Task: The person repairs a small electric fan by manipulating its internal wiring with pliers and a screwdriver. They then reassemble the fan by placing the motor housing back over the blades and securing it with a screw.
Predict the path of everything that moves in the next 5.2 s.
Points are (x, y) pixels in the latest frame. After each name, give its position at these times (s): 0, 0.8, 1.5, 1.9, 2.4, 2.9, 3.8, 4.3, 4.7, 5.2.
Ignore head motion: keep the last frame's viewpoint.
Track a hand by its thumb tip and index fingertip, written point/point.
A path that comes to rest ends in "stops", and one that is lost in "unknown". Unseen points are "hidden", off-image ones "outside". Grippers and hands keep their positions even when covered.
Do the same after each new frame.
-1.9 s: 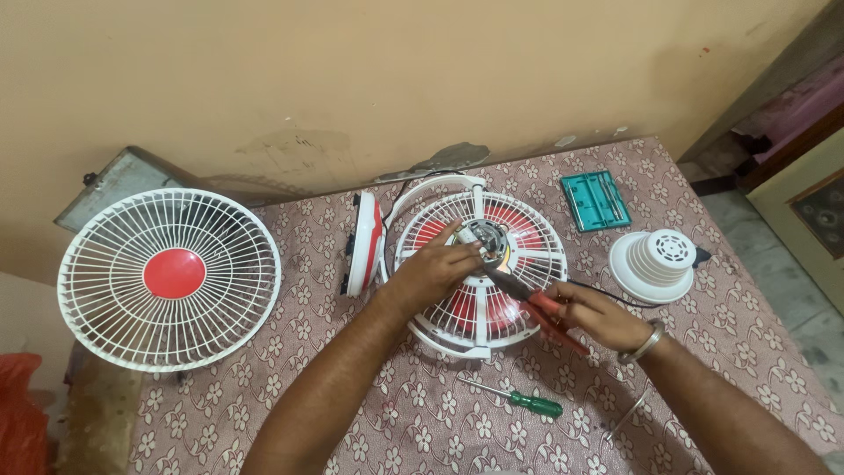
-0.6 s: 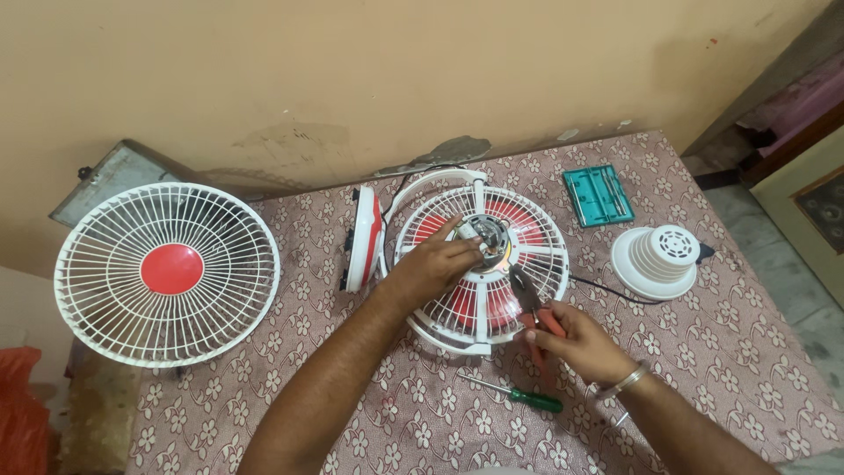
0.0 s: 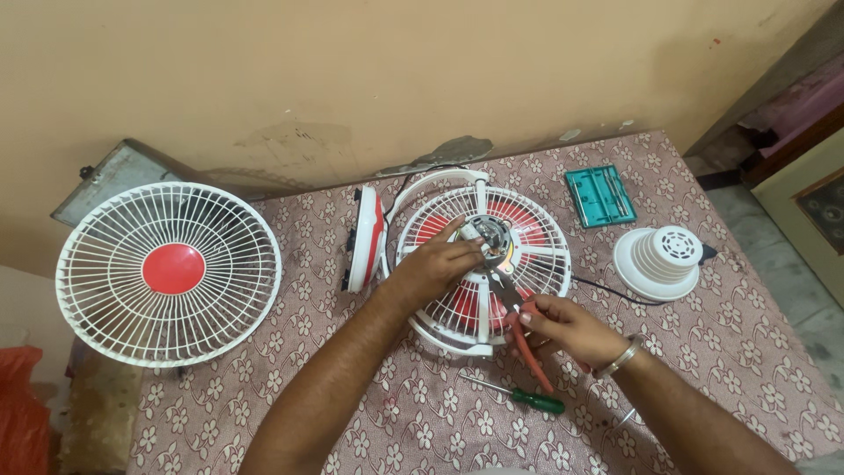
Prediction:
red-handled pliers: (518, 314) (525, 306) (530, 307) (536, 313) (535, 291) (532, 292) (528, 295) (537, 288) (529, 314) (527, 323)
right hand: (526, 314)/(515, 322) (524, 332)/(525, 322) (536, 314)/(520, 308) (532, 327)/(528, 320) (535, 304)/(542, 295) (529, 305)/(542, 296) (525, 314)/(539, 294) (543, 310)/(539, 278) (536, 328)/(530, 319) (532, 331)/(515, 334)

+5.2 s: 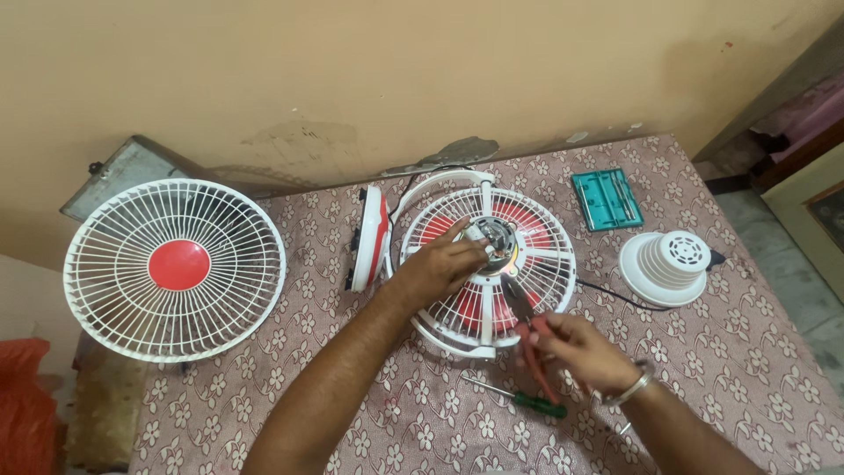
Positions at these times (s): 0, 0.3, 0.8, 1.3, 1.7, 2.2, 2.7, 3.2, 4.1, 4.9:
red-handled pliers: (531, 326) (535, 305) (533, 298) (530, 300) (538, 292) (531, 305) (535, 295) (532, 306) (529, 317) (533, 326)
right hand: (536, 334)/(519, 337) (540, 324)/(538, 327) (529, 314)/(538, 321) (531, 324)/(532, 293) (545, 314)/(531, 281) (528, 349)/(529, 297) (540, 306)/(530, 312) (528, 347)/(532, 310) (526, 347)/(523, 324) (532, 336)/(516, 325)

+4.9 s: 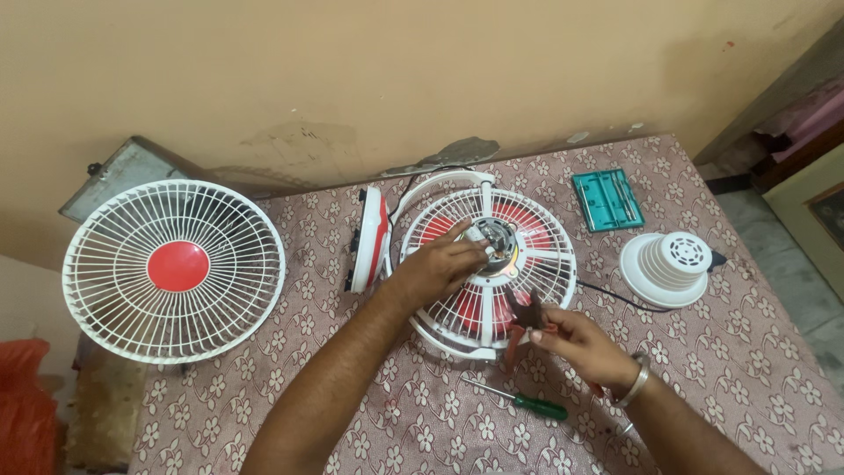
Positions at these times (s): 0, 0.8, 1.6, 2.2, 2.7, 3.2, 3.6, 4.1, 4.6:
red-handled pliers: (535, 329) (533, 302) (533, 297) (535, 294) (531, 297) (535, 299) (545, 298) (543, 297) (541, 304)
left hand: (480, 275)/(488, 261) (482, 274)/(487, 262) (483, 275)/(489, 262) (484, 281)/(489, 260) (518, 290)/(525, 294) (508, 280)/(520, 287) (486, 289)/(480, 262) (471, 275)/(488, 271) (476, 275)/(487, 273)
right hand: (534, 339)/(518, 328) (527, 315)/(528, 312) (526, 306)/(537, 311) (526, 305)/(543, 314) (524, 307)/(543, 310) (547, 328)/(567, 315) (563, 327)/(572, 309) (563, 323)/(574, 312) (569, 353)/(569, 290)

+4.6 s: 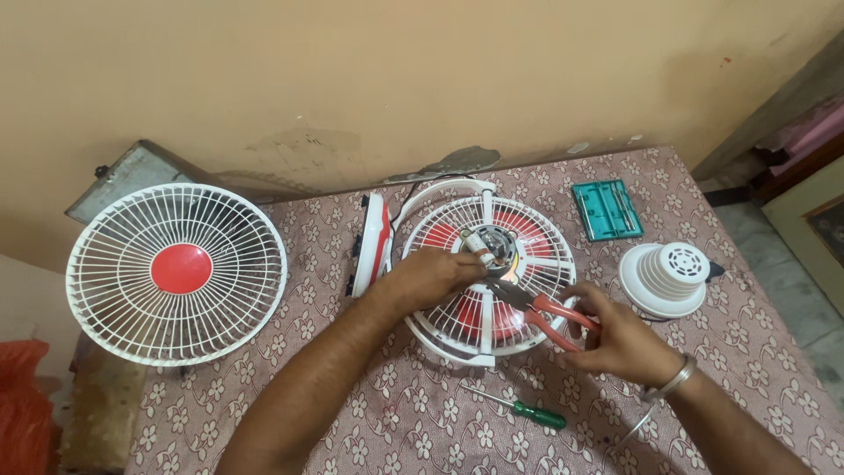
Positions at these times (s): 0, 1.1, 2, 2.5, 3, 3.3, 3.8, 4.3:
red-handled pliers: (538, 310) (540, 308) (542, 304) (536, 315) (528, 332) (555, 340) (622, 357) (614, 350)
right hand: (566, 359)/(567, 296) (568, 350)/(553, 292) (562, 334)/(550, 304) (547, 352)/(543, 325) (555, 348)/(518, 347) (559, 352)/(543, 362) (610, 371)/(628, 355) (600, 359)/(624, 332)

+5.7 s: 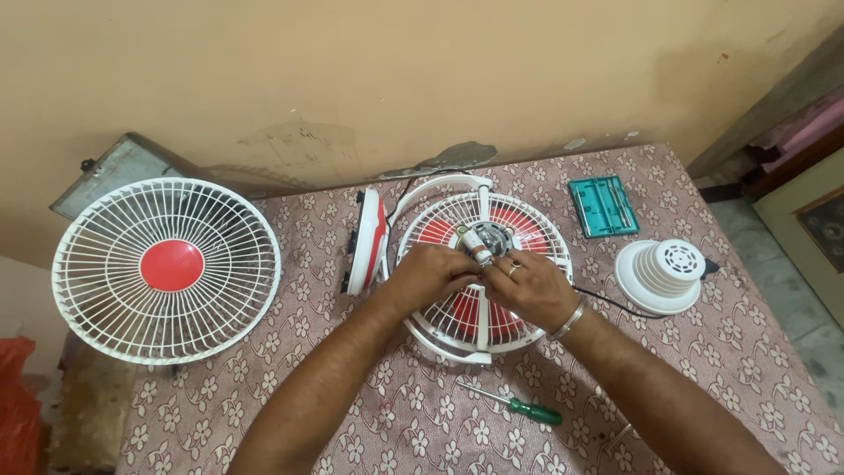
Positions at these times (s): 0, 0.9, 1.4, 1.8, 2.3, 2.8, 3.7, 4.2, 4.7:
right hand: (485, 285)/(491, 272) (500, 277)/(497, 264) (490, 287)/(491, 274) (479, 280)/(490, 273) (495, 269)/(491, 284) (483, 285)/(486, 268) (480, 279)/(482, 265) (476, 276)/(482, 263) (472, 274)/(478, 257)

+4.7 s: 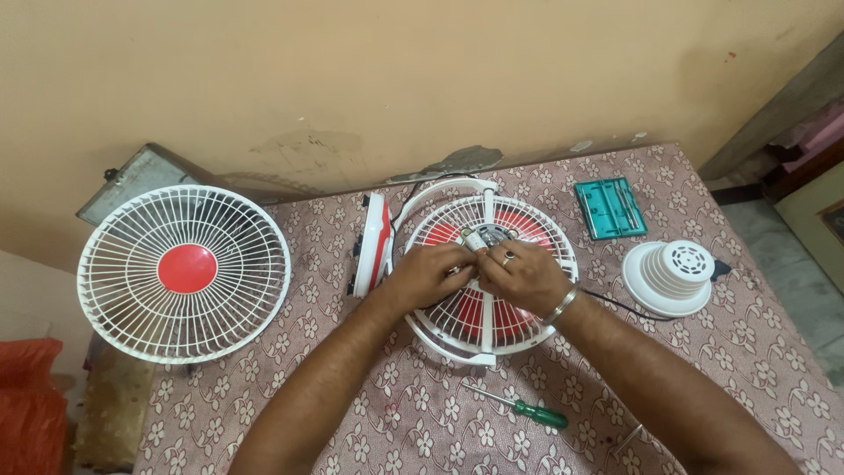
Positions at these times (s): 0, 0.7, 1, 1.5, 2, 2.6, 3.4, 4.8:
right hand: (478, 274)/(484, 257) (481, 254)/(480, 260) (480, 271)/(480, 254) (482, 275)/(479, 255) (478, 263)/(482, 267) (482, 275)/(482, 257) (492, 266)/(479, 274) (543, 348)/(540, 337)

